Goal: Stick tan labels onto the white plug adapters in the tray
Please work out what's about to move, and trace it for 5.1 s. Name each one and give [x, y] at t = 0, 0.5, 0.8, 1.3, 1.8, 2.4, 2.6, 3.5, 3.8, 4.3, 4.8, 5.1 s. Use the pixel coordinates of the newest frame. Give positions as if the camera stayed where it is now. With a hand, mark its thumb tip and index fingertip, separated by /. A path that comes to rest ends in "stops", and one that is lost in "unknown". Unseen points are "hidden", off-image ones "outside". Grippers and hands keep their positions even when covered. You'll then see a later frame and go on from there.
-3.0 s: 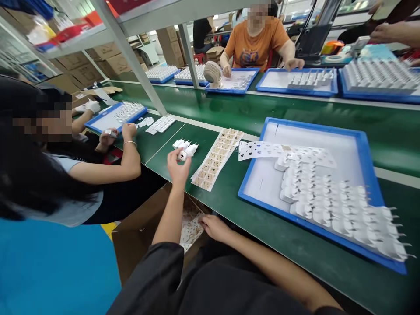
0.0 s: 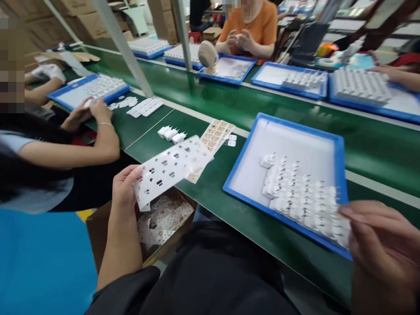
used white backing sheet: [172, 168] [144, 220] [157, 210] hidden hidden hidden hidden hidden hidden hidden hidden hidden
white plug adapter: [267, 160] [267, 160] [267, 160] [267, 160] [259, 158] [261, 199] [262, 197] [265, 205] stops
tan label: hidden hidden hidden [333, 213] [324, 226] [277, 228] [275, 229] [279, 206] [277, 206] [276, 206] stops
left hand: [143, 171]/[147, 171] [145, 216]/[140, 215] [149, 203]/[145, 203] [235, 165]/[240, 155] [266, 167]/[264, 155] [260, 196]/[264, 193] [257, 191]/[263, 184] [269, 215]/[280, 196] stops

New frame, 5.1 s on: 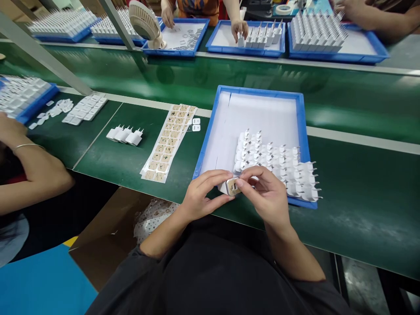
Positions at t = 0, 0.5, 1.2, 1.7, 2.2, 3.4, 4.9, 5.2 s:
white plug adapter: [228, 187] [228, 187] [225, 182] [229, 184] [226, 182] [226, 187] [135, 138] [136, 141]
left hand: [235, 198]/[235, 177] [233, 197]/[233, 177] [227, 194]/[223, 174] [231, 193]/[231, 179] [228, 194]/[221, 177] [231, 194]/[222, 183] [144, 143]/[135, 136] [176, 146]/[173, 138]
right hand: [237, 180]/[241, 181] [235, 180]/[238, 178] [229, 194]/[229, 172] [222, 187]/[230, 179] [228, 188]/[227, 174] [232, 185]/[227, 188] [217, 209]/[218, 206] [241, 218]/[236, 213]

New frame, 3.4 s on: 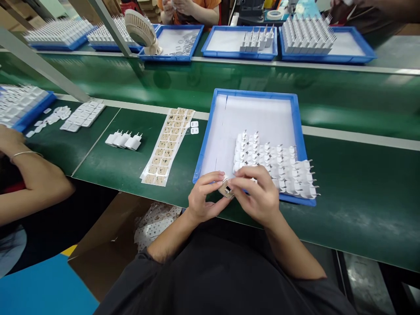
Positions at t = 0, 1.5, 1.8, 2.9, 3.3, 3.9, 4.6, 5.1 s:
white plug adapter: [226, 187] [135, 142] stops
sheet of tan labels: [168, 145] [168, 145] [169, 142] [213, 149] [252, 155] [266, 142] [258, 154] [255, 152]
left hand: [231, 195]/[222, 183] [143, 147]/[133, 140] [175, 149]/[172, 141] [198, 141]/[204, 142] [207, 156]/[198, 133] [202, 156]/[200, 141] [216, 168]/[213, 167] [210, 150]/[209, 159]
right hand: [231, 185]/[227, 188] [218, 211]/[218, 208] [242, 218]/[236, 213] [211, 174]/[198, 157] [292, 153]/[284, 138] [310, 130]/[320, 109] [219, 168]/[212, 167] [225, 170]/[222, 173]

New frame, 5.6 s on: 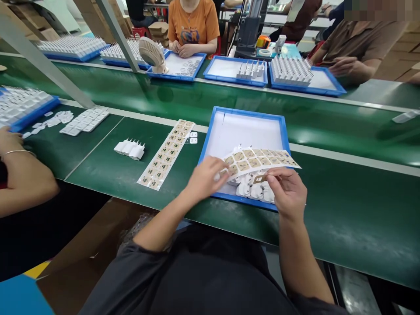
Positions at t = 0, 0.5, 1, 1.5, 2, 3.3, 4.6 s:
tan label: [260, 179] [262, 181] [261, 182] [239, 206] [232, 195] [227, 193] [223, 196]
left hand: [228, 172]/[228, 166] [233, 180]/[245, 173] [230, 179]/[238, 175] [228, 199]/[218, 177] [230, 199]/[233, 183] [225, 196]/[231, 183] [225, 193]/[226, 184]
right hand: [267, 176]/[270, 175] [271, 177]/[270, 177] [269, 178]/[269, 178] [247, 196]/[246, 197] [240, 187]/[240, 187] [231, 187]/[235, 185] [225, 187]/[224, 185]

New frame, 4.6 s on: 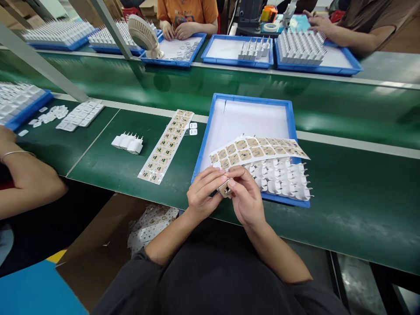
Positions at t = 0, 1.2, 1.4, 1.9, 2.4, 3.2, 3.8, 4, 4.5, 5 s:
white plug adapter: [224, 188] [200, 170] [156, 159] [88, 140] [106, 137] hidden hidden hidden hidden hidden
tan label: [225, 190] [203, 205] [177, 229] hidden hidden hidden hidden hidden hidden hidden
white plug adapter: hidden hidden hidden hidden [248, 177] [205, 184] [191, 167] [192, 162] [205, 171] [194, 169]
left hand: [227, 186]/[227, 178] [206, 176]/[201, 162] [163, 161]/[153, 151] [94, 128]/[86, 138] [109, 135]/[97, 136] [214, 192]/[212, 175] [197, 166]/[198, 162] [198, 159]/[201, 158] [212, 179]/[211, 166] [194, 162]/[202, 163]
right hand: [227, 180]/[225, 179] [211, 199]/[202, 201] [174, 225]/[170, 228] [161, 239]/[146, 228] [246, 179]/[250, 173] [225, 174]/[221, 170] [215, 156]/[209, 150] [218, 153]/[207, 151] [207, 158]/[204, 158] [207, 162]/[205, 164]

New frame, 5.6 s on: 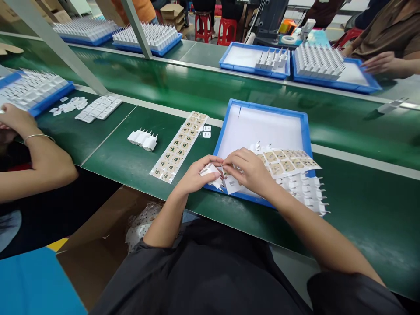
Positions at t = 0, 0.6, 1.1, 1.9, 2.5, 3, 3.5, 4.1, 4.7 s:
white plug adapter: [211, 174] [198, 163] [232, 182] [241, 186] [241, 186] [241, 187] [241, 188] [239, 184] [239, 185]
tan label: hidden [243, 185] [233, 191] [249, 188] [248, 186] stops
left hand: [222, 175]/[222, 162] [211, 162]/[204, 152] [240, 189]/[242, 168] [243, 194]/[246, 178] [243, 193]/[245, 178] [241, 193]/[245, 180] [240, 192]/[245, 180] [239, 191]/[241, 176] [239, 191]/[243, 177]
right hand: [224, 165]/[224, 168] [250, 181]/[250, 181] [240, 188]/[241, 187] [258, 186]/[264, 178] [256, 183]/[261, 176] [251, 184]/[259, 177] [249, 183]/[257, 176] [252, 181]/[261, 172] [251, 183]/[260, 172]

